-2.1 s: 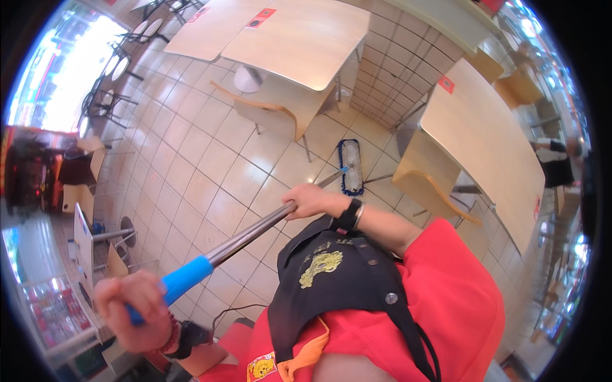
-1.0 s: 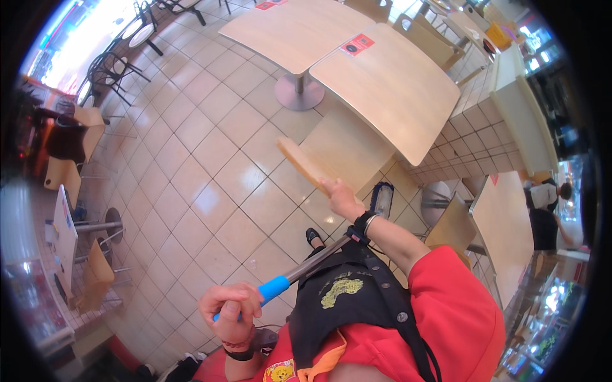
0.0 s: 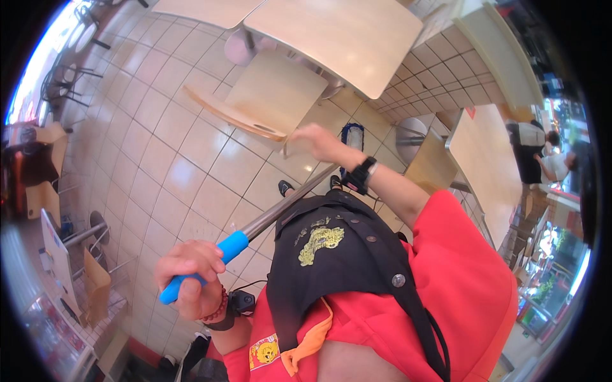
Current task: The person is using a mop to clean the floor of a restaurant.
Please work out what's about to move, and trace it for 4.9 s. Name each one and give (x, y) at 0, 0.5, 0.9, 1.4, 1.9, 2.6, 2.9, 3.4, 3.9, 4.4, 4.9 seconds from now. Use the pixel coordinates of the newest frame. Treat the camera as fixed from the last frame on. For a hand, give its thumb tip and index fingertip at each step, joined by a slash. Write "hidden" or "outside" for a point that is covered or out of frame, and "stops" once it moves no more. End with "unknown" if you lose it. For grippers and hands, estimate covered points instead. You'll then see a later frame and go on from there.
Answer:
flat mop with blue-grip metal handle: (292, 200) (391, 204) (449, 203) (464, 210) (428, 168) (439, 165) (436, 156) (439, 154) (451, 110) hidden hidden
left hand: (191, 282)/(188, 263) outside unknown
right hand: (310, 148)/(291, 139) (337, 187)/(338, 185) (362, 177)/(362, 174) (373, 181)/(374, 179) (384, 156)/(383, 152) (392, 150)/(392, 147) (389, 146)/(388, 142) (389, 148)/(389, 145) (399, 136)/(400, 132) (430, 101)/(431, 99) (442, 55)/(442, 49)

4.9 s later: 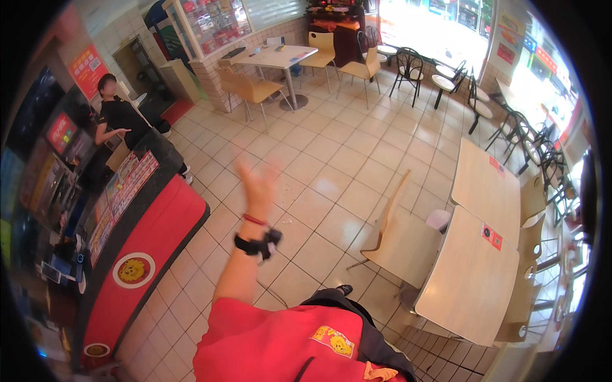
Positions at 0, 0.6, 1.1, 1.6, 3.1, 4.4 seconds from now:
flat mop with blue-grip metal handle: hidden outside outside outside (396, 341) (247, 247)
left hand: (239, 150)/(207, 136) (386, 276)/(402, 278) (395, 284)/(415, 282) (394, 283)/(415, 283) (409, 278)/(434, 267) (152, 181)/(155, 182)
right hand: (464, 358)/(469, 358) outside outside outside (373, 315)/(374, 316) (257, 258)/(258, 255)

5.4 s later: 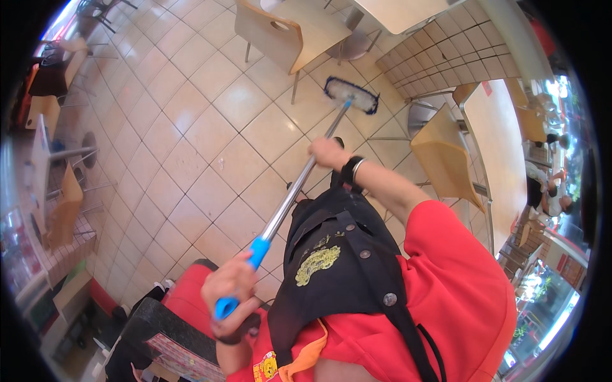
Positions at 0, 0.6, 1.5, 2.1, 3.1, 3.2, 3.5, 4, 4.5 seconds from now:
flat mop with blue-grip metal handle: (304, 176) (280, 237) (289, 174) (323, 85) (380, 47) (387, 51) (384, 45) (366, 32) (364, 23)
left hand: (248, 312)/(237, 310) (219, 375)/(218, 369) (181, 310)/(182, 315) (166, 113)/(161, 139) outside outside outside outside outside
right hand: (312, 166)/(309, 164) (300, 218)/(296, 214) (297, 173)/(295, 172) (318, 111)/(313, 110) (361, 86)/(362, 82) (370, 88)/(373, 85) (372, 75)/(372, 73) (341, 64)/(338, 61) (337, 54)/(336, 52)

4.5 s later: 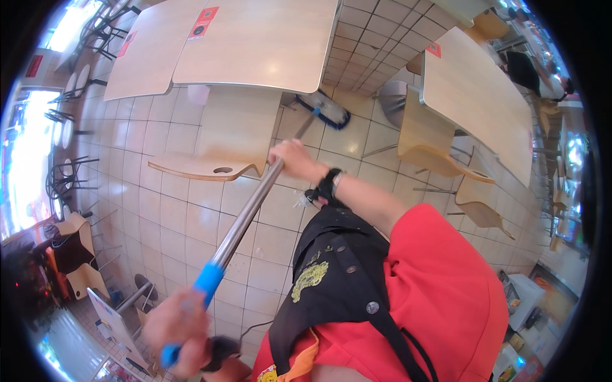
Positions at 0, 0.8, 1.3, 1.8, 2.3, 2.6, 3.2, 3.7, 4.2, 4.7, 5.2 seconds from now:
flat mop with blue-grip metal handle: (273, 174) (257, 240) (314, 152) (307, 188) (274, 294) (270, 322) (277, 295) (255, 339) (233, 341) (285, 380) outside
left hand: (207, 338)/(199, 336) (177, 378)/(192, 380) (225, 244)/(227, 249) (224, 312)/(222, 311) outside outside outside outside outside outside outside
right hand: (278, 165)/(277, 164) (271, 226)/(268, 227) (315, 149)/(316, 146) (312, 175)/(311, 173) (277, 263)/(276, 261) (277, 285)/(273, 286) (297, 247)/(294, 244) (273, 296)/(271, 297) (233, 300)/(229, 303) (294, 349)/(295, 352) (349, 363)/(352, 363)

